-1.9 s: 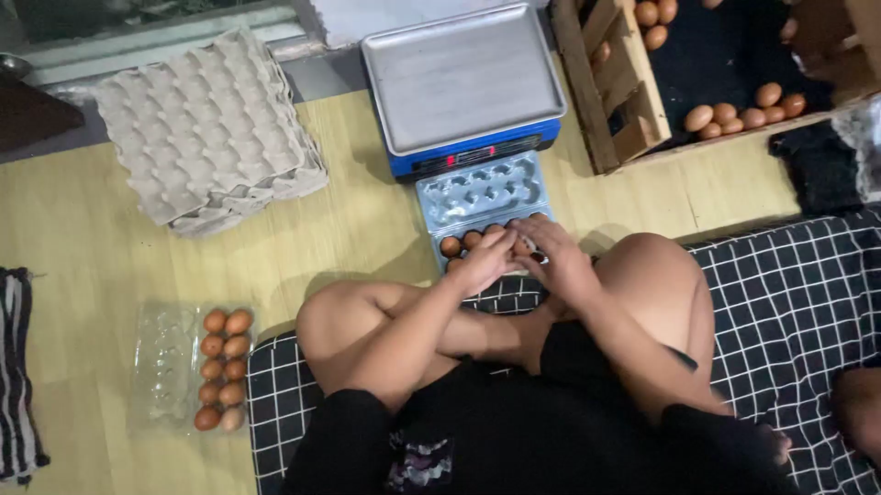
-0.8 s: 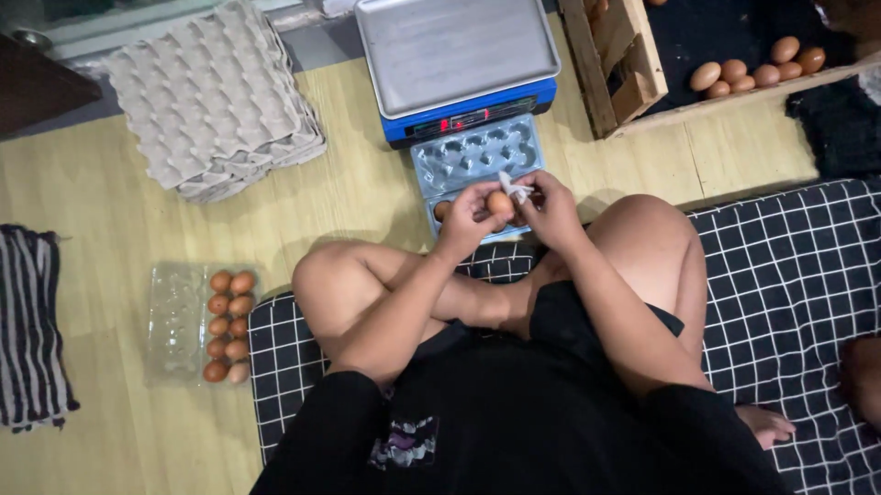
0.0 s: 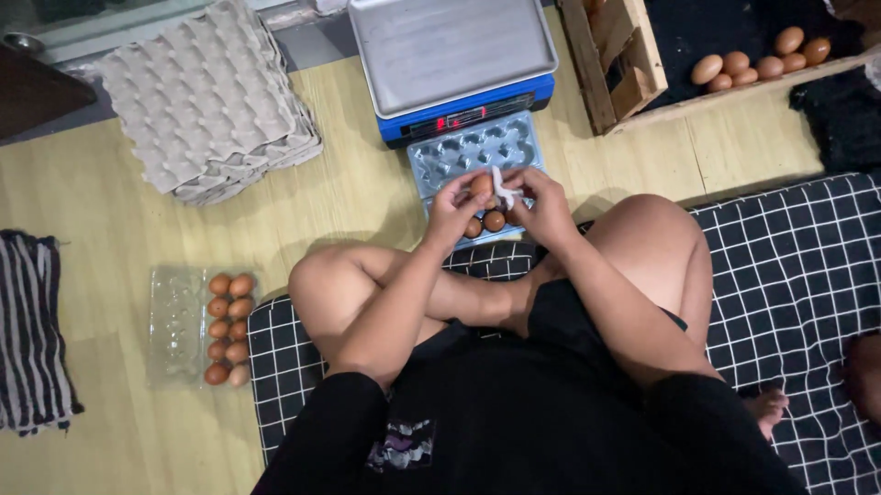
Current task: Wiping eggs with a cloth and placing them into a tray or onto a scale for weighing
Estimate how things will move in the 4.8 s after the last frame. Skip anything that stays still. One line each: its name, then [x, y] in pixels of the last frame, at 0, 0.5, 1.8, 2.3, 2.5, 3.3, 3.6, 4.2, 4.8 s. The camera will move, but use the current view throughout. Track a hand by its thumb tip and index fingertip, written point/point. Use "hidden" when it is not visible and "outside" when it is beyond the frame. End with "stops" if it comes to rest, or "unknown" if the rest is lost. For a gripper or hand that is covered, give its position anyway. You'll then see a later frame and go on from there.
left hand: [490, 193]/[481, 168] [498, 198]/[483, 171] [500, 201]/[486, 173] [503, 206]/[489, 179] [502, 208]/[493, 180] [501, 201]/[489, 172] [499, 197]/[487, 166] stops
right hand: [504, 197]/[504, 187] [507, 194]/[507, 184] [508, 193]/[504, 181] [506, 182]/[506, 168] [509, 184]/[505, 169] [507, 178]/[506, 169] [510, 184]/[511, 174] [504, 187]/[505, 171] [514, 179]/[515, 165]

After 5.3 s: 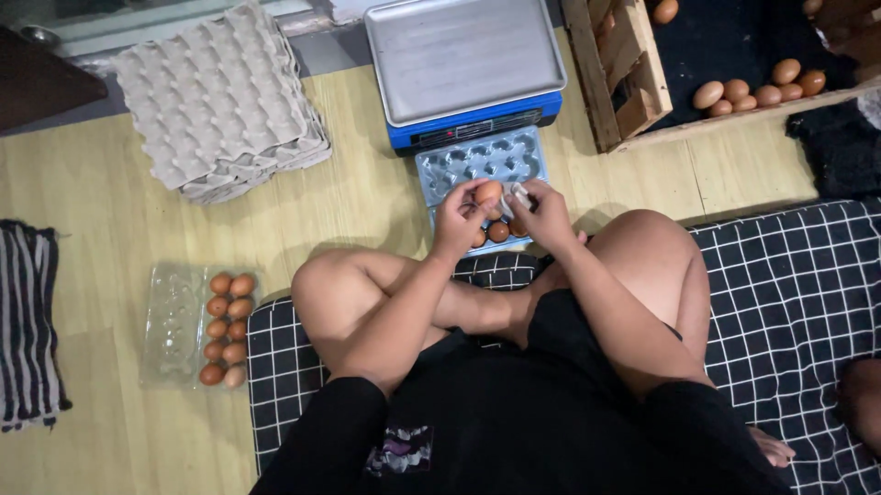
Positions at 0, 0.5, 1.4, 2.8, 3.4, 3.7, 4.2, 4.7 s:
right hand: [507, 199]/[509, 191] [511, 200]/[510, 194] [509, 196]/[506, 187] [505, 201]/[497, 188] [507, 200]/[502, 191] [507, 203]/[501, 195] [505, 200]/[499, 187] [508, 207]/[491, 193]

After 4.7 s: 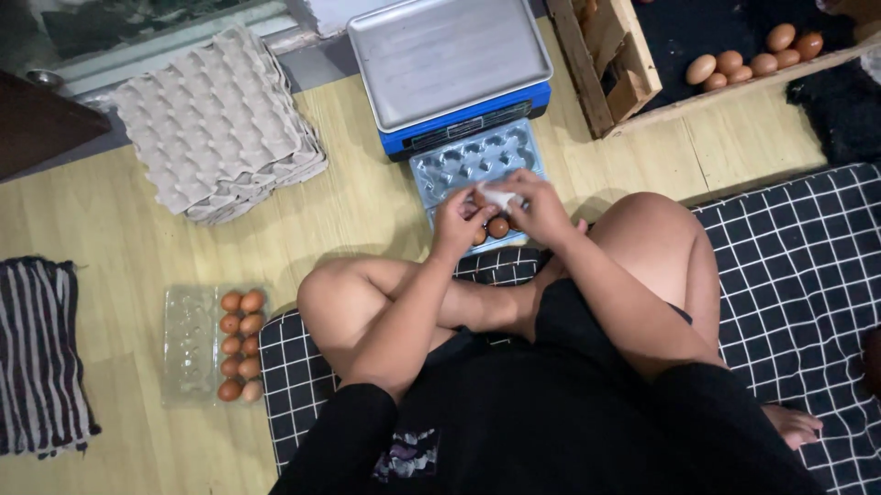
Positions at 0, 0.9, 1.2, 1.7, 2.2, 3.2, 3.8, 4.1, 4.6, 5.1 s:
left hand: [495, 208]/[481, 183] [491, 201]/[479, 175] [493, 196]/[482, 171] [494, 201]/[479, 179] [491, 193]/[475, 174] [496, 200]/[486, 177] [495, 200]/[484, 179] [485, 191]/[473, 173] [493, 198]/[482, 176] [486, 192]/[482, 170]
right hand: [506, 201]/[487, 188] [504, 198]/[497, 184] [503, 196]/[497, 181] [500, 196]/[494, 181] [504, 195]/[501, 184] [503, 196]/[501, 187] [506, 196]/[502, 185] [506, 199]/[501, 187] [505, 193]/[500, 180] [507, 196]/[508, 181]

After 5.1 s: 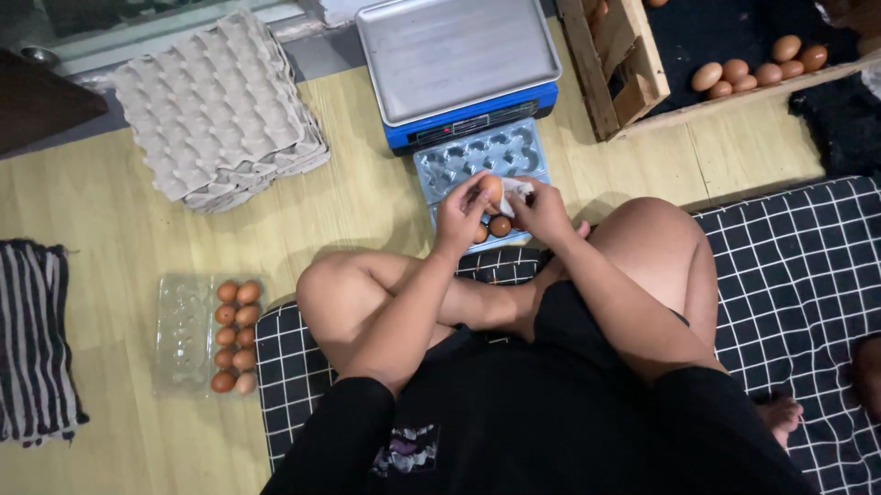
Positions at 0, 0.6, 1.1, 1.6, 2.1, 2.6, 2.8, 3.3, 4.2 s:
small white cloth: [513, 193] [516, 192] [515, 187] [510, 187] [510, 186] [507, 188] [508, 187] [508, 190] [497, 204]
left hand: [489, 191]/[485, 169] [502, 202]/[494, 175] [498, 199]/[491, 176] [499, 195]/[488, 173] [495, 191]/[488, 165] [501, 197]/[489, 174] [493, 195]/[481, 164] [506, 201]/[490, 178] [496, 215]/[489, 184]
right hand: [509, 196]/[511, 181] [512, 195]/[507, 181] [512, 190]/[504, 175] [507, 193]/[498, 177] [507, 192]/[500, 175] [504, 193]/[492, 176] [508, 194]/[496, 177] [510, 192]/[494, 176] [507, 208]/[484, 193]

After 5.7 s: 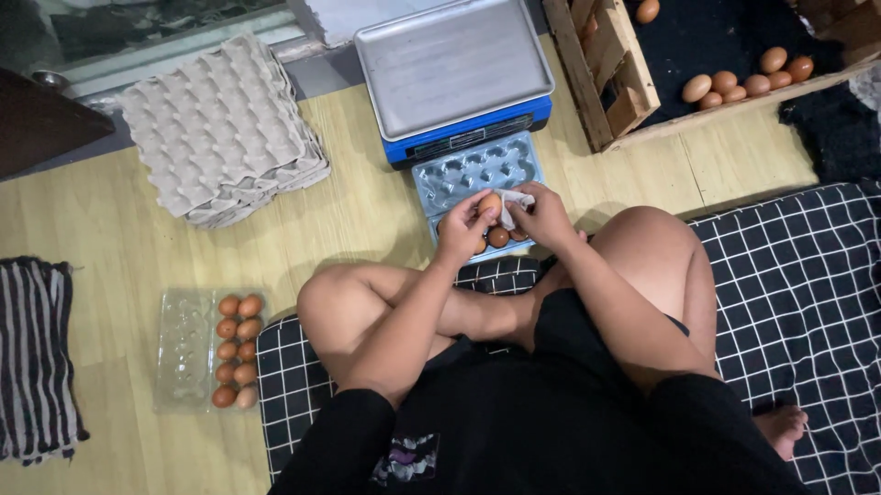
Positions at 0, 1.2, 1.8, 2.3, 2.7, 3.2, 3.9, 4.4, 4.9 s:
small white cloth: [513, 203] [507, 208] [513, 199] [502, 210] [509, 204] [499, 210] [503, 209] [497, 219] [497, 221]
left hand: [496, 209]/[491, 189] [502, 218]/[489, 191] [504, 220]/[488, 187] [504, 225]/[500, 186] [508, 232]/[500, 195] [501, 226]/[493, 193] [501, 226]/[493, 191] [498, 230]/[496, 186] [490, 226]/[491, 184]
right hand: [508, 206]/[507, 193] [504, 209]/[501, 200] [507, 202]/[504, 191] [502, 215]/[494, 199] [507, 212]/[503, 201] [497, 216]/[492, 204] [504, 213]/[498, 203] [496, 226]/[490, 211] [494, 227]/[486, 210]

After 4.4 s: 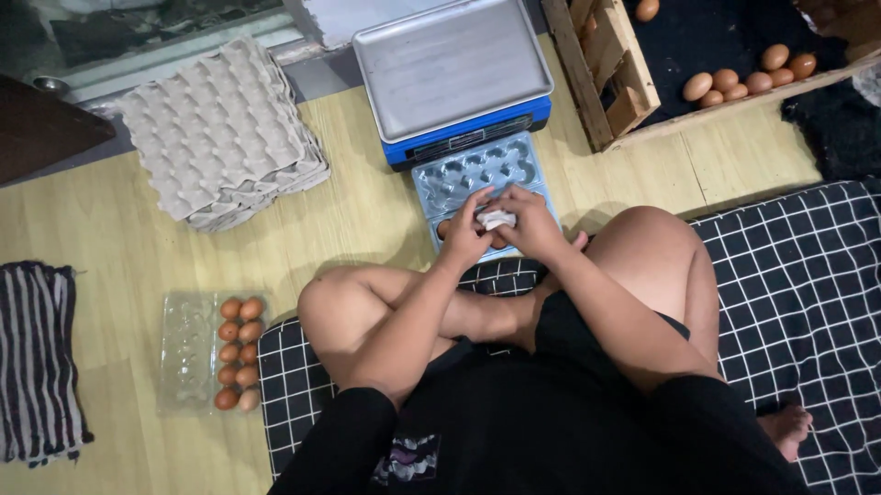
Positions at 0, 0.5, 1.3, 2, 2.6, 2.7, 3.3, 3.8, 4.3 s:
small white cloth: [496, 219] [496, 222] [497, 222] [507, 209] [500, 209] [508, 205] [497, 215] [512, 200] [518, 197]
left hand: [497, 230]/[495, 186] [489, 226]/[490, 185] [503, 226]/[493, 193] [500, 229]/[491, 196] [496, 228]/[489, 195] [497, 227]/[490, 196] [495, 225]/[491, 197] [503, 215]/[493, 189] [506, 215]/[493, 186]
right hand: [495, 227]/[489, 211] [493, 227]/[485, 211] [496, 232]/[491, 213] [505, 217]/[501, 201] [499, 218]/[493, 202] [507, 212]/[503, 196] [496, 222]/[490, 206] [500, 198]/[500, 186] [508, 196]/[506, 183]

